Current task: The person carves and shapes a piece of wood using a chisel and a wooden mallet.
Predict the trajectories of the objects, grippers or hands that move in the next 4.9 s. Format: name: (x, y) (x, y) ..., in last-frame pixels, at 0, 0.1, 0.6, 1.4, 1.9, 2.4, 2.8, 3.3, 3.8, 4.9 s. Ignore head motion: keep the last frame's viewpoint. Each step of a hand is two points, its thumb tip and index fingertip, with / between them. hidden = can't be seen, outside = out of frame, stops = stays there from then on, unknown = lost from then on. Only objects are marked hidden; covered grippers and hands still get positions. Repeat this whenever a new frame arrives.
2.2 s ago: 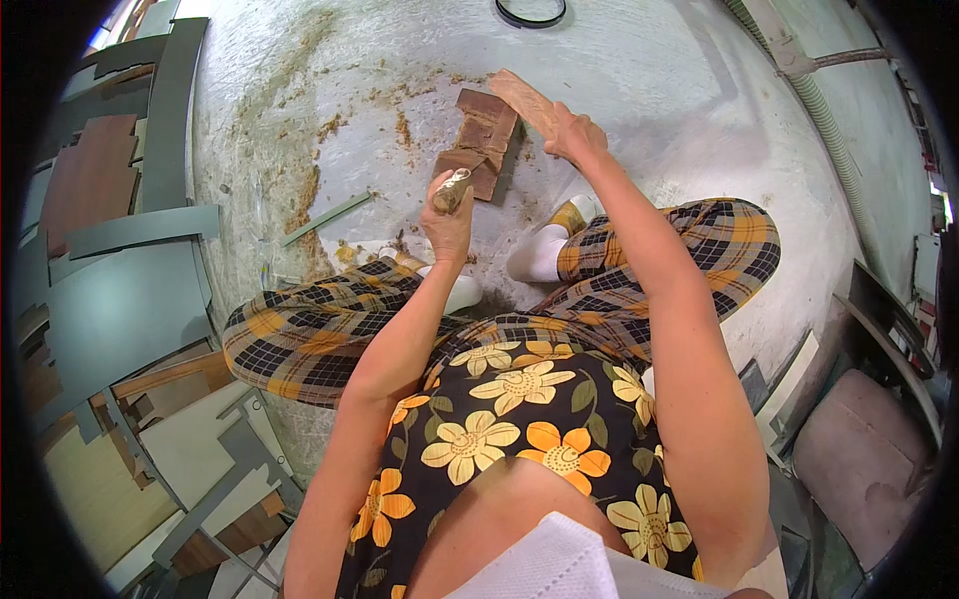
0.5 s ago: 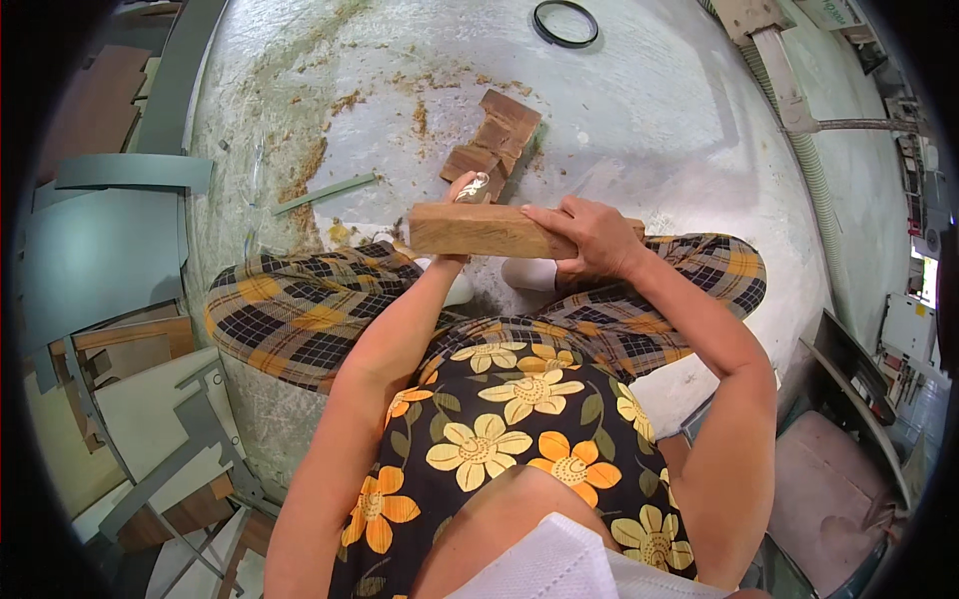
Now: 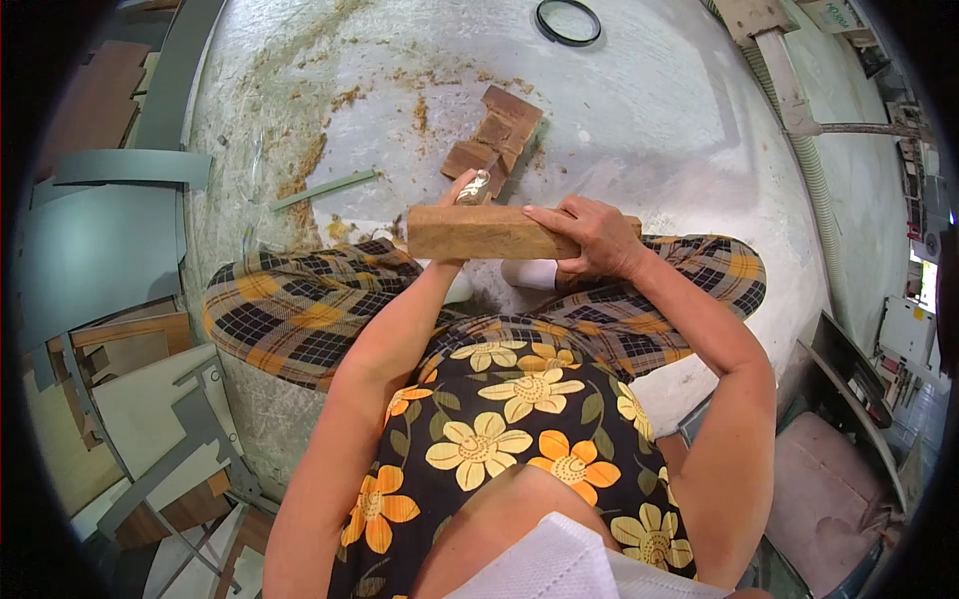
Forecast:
wooden mallet bar: (517, 234) (504, 232) (507, 235) (502, 174) (524, 150) (499, 221) (500, 229) (502, 231) (509, 219) (508, 212)
right hand: (562, 255)/(526, 207) (557, 255)/(523, 206) (554, 261)/(517, 211) (555, 227)/(541, 165) (572, 214)/(571, 149) (551, 253)/(523, 198) (552, 257)/(521, 208) (552, 261)/(526, 207) (554, 257)/(529, 202) (555, 251)/(529, 194)

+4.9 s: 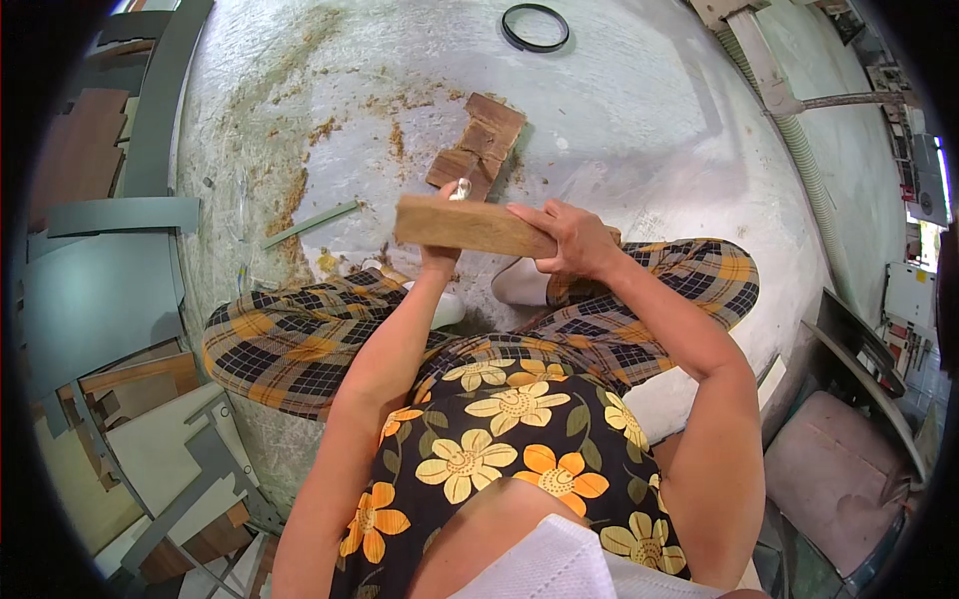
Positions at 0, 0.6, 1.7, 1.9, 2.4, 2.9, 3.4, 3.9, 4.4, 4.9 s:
wooden mallet bar: (494, 229) (567, 126) (568, 156) (571, 160) (592, 150) (582, 194) (552, 222) (540, 190) (552, 200) (596, 189)
wood-handled chisel: (460, 190) (451, 201) (438, 180) (476, 215) (511, 234) (518, 226) (525, 222) (517, 202) (522, 180) (526, 179)
left hand: (463, 207)/(454, 183) (464, 206)/(452, 183) (450, 194)/(442, 164) (473, 219)/(481, 187) (511, 233)/(516, 212) (518, 227)/(520, 201) (522, 225)/(523, 200) (518, 205)/(513, 180) (513, 182)/(510, 160) (517, 177)/(517, 159)
right hand: (545, 263)/(512, 210) (580, 166)/(591, 125) (566, 181)/(582, 156) (570, 186)/(584, 161) (591, 177)/(611, 139) (574, 215)/(585, 193) (539, 220)/(547, 209) (530, 196)/(538, 185) (545, 218)/(553, 192) (575, 229)/(599, 195)

